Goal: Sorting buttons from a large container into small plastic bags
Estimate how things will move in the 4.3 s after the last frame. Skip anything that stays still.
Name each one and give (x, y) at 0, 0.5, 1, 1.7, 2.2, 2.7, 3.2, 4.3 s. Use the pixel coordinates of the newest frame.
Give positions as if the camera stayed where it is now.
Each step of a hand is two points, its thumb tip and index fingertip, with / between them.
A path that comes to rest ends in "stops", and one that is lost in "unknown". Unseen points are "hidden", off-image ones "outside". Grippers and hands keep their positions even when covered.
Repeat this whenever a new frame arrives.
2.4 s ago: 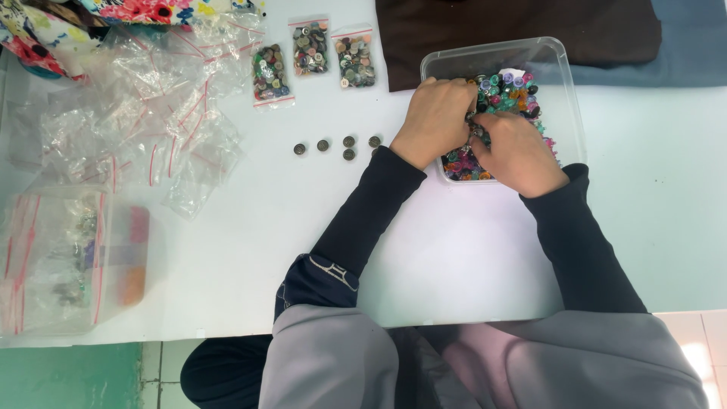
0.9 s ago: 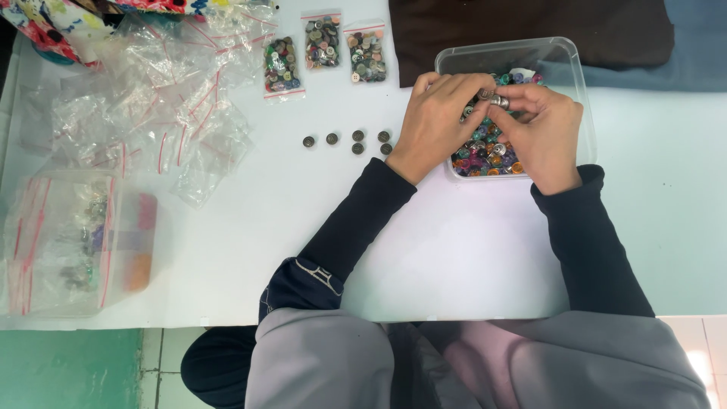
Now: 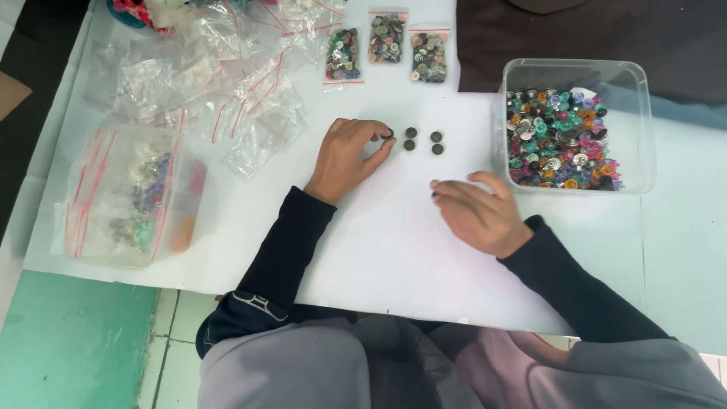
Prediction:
dark round metal button: hidden hidden hidden (361, 144) (373, 144) (385, 144) stops
left hand: (389, 142)/(388, 135) (367, 155)/(368, 153) (366, 157)/(368, 154) (364, 150)/(356, 142) (394, 165)/(390, 150) (541, 154)/(532, 141) (522, 130)/(523, 142) (537, 138)/(558, 117)
right hand: (441, 199)/(435, 200) (398, 142)/(393, 143) (391, 151)/(394, 148) (393, 147)/(395, 146) (419, 181)/(418, 177) (531, 141)/(530, 92) (543, 140)/(534, 112) (582, 107)/(571, 94)

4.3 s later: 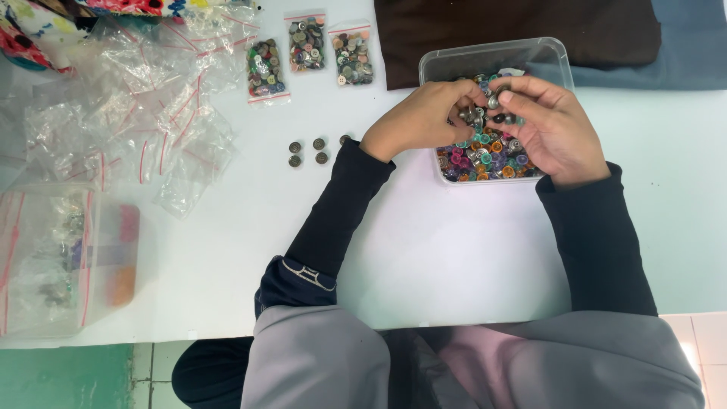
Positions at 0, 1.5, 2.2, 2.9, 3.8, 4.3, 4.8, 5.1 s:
small clear zip bag: hidden hidden hidden hidden (202, 155) (203, 152) (244, 165) (263, 181)
dark round metal button: hidden (241, 153) (268, 169) hidden hidden hidden (254, 165) (254, 165)
dark round metal button: hidden (314, 213) hidden hidden hidden hidden (252, 176) (252, 176)
left hand: (467, 133)/(483, 109) (253, 160)/(247, 142) (283, 170)/(272, 171) (276, 170)/(275, 168) (223, 168)/(221, 162) (221, 169)/(221, 165) (214, 169)/(231, 147) (251, 172)/(260, 163)
right hand: (502, 97)/(491, 84) (318, 220)/(305, 210) (261, 142)/(262, 142) (274, 156)/(274, 153) (230, 165)/(214, 148) (240, 151)/(235, 147) (278, 172)/(273, 174) (278, 190)/(274, 152)

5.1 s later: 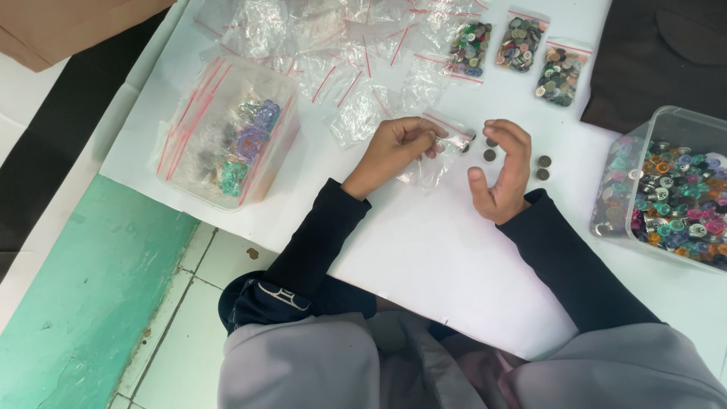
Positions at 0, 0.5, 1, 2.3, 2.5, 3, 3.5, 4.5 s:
small clear zip bag: (438, 150) (438, 163) (432, 161) (417, 127) (413, 119) (422, 137) (432, 163) (433, 159)
dark round metal button: (441, 132) (441, 132) (441, 132) (441, 132) (441, 129) (466, 122) (462, 133) (461, 136)
dark round metal button: (437, 141) (437, 141) (437, 141) (437, 141) (435, 139) (463, 136) (466, 143) (464, 144)
left hand: (433, 137)/(444, 133) (446, 140)/(453, 138) (448, 151)/(437, 149) (419, 108)/(424, 101) (407, 100)/(416, 96) (425, 117)/(432, 111) (450, 147)/(454, 142) (446, 145)/(452, 138)
right hand: (472, 167)/(486, 130) (457, 148)/(462, 135) (458, 152)/(460, 142) (459, 144)/(468, 114) (434, 159)/(433, 135) (461, 138)/(459, 126) (468, 148)/(466, 138) (469, 146)/(468, 136)

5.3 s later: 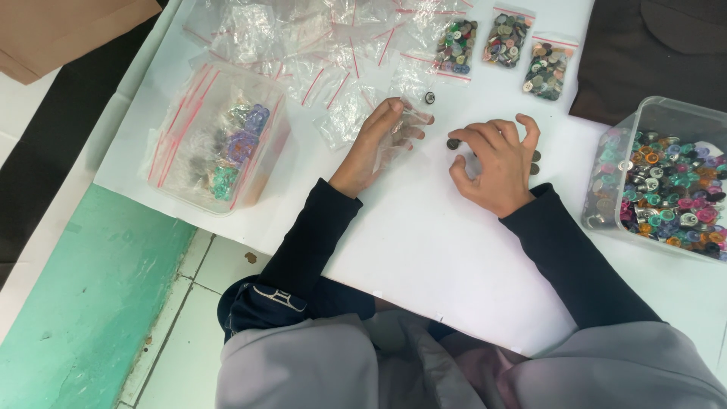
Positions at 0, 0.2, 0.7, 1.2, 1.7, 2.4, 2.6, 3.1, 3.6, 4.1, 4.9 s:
small clear zip bag: (400, 136) (398, 133) (405, 134) (409, 145) (413, 146) (423, 162) (410, 139) (416, 142) (462, 155) (447, 138) (455, 142)
dark round metal button: (458, 135) (458, 135) (458, 135) (458, 135) (458, 135) (458, 135) (458, 135) (469, 135) (493, 130) hidden hidden
dark round metal button: (481, 137) (481, 137) (481, 137) (481, 137) (481, 137) (481, 137) (481, 137) (481, 137) (481, 137) (481, 137) (508, 113)
dark round metal button: hidden hidden hidden (478, 151) (478, 151) (478, 151) (478, 151) (478, 151) (478, 151) (478, 151) (505, 119)
left hand: (397, 103)/(414, 106) (395, 99)/(412, 101) (406, 107)/(408, 119) (420, 119)/(432, 123) (422, 123)/(434, 126) (436, 151)/(446, 141) (412, 114)/(427, 110) (412, 114)/(432, 114) (475, 136)/(492, 138) (445, 101)/(472, 108) (466, 129)/(479, 119)
right hand: (458, 152)/(451, 136) (454, 143)/(449, 127) (433, 112)/(435, 103) (467, 173)/(464, 170) (466, 174)/(461, 170) (465, 153)/(463, 132) (466, 151)/(458, 134) (479, 145)/(463, 146) (499, 141)/(494, 125) (509, 129)/(501, 117) (504, 129)/(507, 98)

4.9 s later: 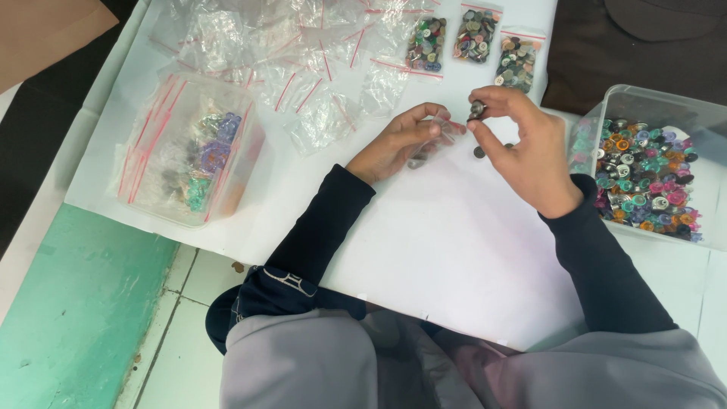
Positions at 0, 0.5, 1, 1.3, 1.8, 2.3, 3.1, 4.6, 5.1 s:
small clear zip bag: (429, 141) (423, 140) (422, 137) (426, 141) (415, 131) (429, 140) (428, 141) (446, 114) (461, 110)
dark round metal button: (479, 151) (479, 151) (479, 151) (479, 151) (439, 151) (447, 124) hidden hidden hidden
left hand: (438, 127)/(452, 116) (434, 111)/(449, 107) (427, 107)/(445, 104) (434, 119)/(449, 112) (416, 97)/(432, 94) (442, 127)/(448, 109) (434, 119)/(450, 113) (441, 120)/(439, 126) (450, 136)/(447, 123)
right hand: (474, 125)/(474, 95) (486, 130)/(484, 107) (474, 136)/(465, 130) (478, 137)/(468, 117) (442, 156)/(441, 147) (456, 125)/(446, 112) (476, 116)/(478, 109) (442, 147)/(446, 115) (455, 136)/(453, 117)

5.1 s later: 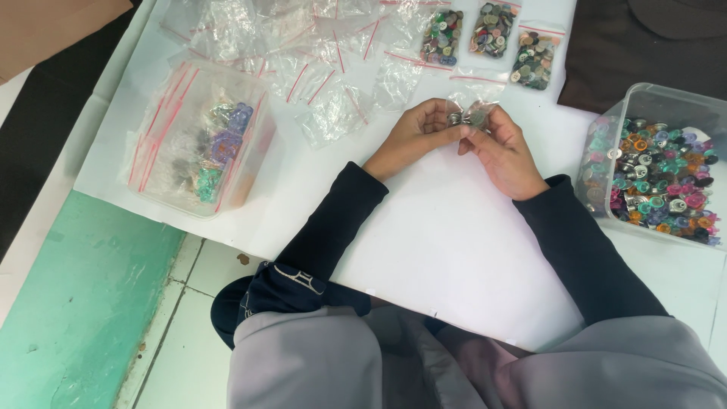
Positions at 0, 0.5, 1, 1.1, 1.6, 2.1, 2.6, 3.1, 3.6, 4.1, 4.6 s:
small clear zip bag: (474, 105) (470, 123) (464, 110) (463, 110) (474, 111) (478, 124) (476, 126) (487, 108) (484, 111) (485, 109) (479, 109)
left hand: (462, 131)/(459, 117) (460, 138)/(451, 133) (461, 127)/(460, 121) (460, 125)/(459, 121) (453, 119)/(457, 114) (458, 128)/(462, 123) (456, 119)/(463, 112) (465, 143)/(460, 132) (461, 130)/(457, 130) (465, 133)/(463, 110) (459, 126)/(454, 127)
right hand: (467, 131)/(465, 111) (469, 130)/(461, 120) (486, 117)/(472, 111) (476, 125)/(468, 115) (489, 121)/(479, 114) (475, 128)/(469, 121) (470, 135)/(468, 115) (483, 114)/(488, 95) (474, 126)/(478, 112) (477, 123)/(476, 115) (467, 134)/(470, 120)

